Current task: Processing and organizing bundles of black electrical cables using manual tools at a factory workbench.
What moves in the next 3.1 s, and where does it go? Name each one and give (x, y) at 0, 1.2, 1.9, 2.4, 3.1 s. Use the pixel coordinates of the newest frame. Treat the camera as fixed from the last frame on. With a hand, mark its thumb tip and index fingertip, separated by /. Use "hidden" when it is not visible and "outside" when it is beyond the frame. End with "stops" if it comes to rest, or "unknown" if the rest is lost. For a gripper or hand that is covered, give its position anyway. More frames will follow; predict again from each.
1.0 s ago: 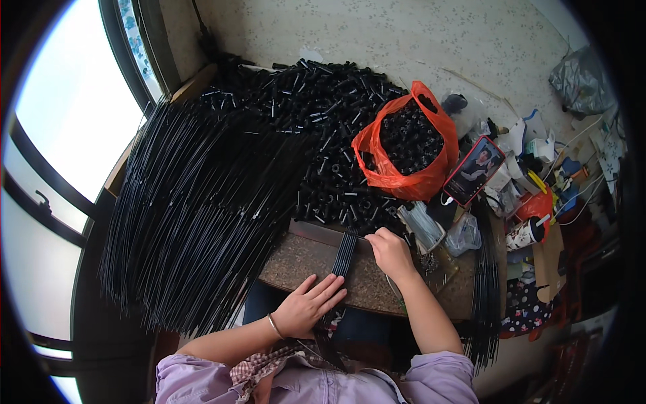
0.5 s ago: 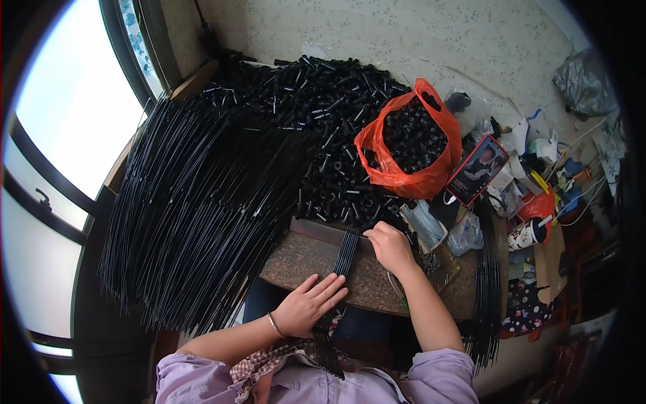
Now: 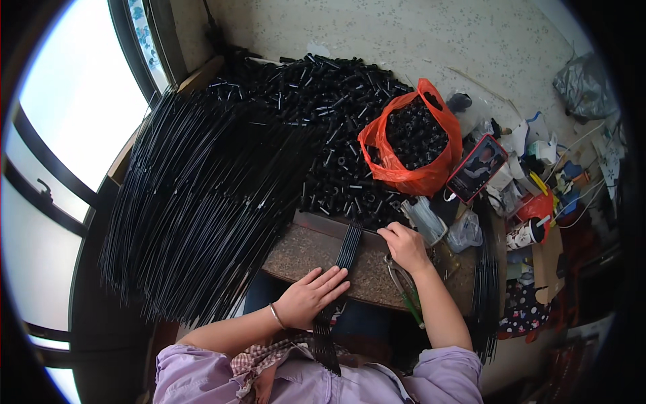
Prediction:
thin metal wire: hidden hidden hidden (426, 211) (359, 231)
right hand: (387, 240)/(383, 234) (380, 227)/(373, 226) (381, 213)/(391, 203) (423, 220)/(425, 220) (379, 237)/(374, 230)

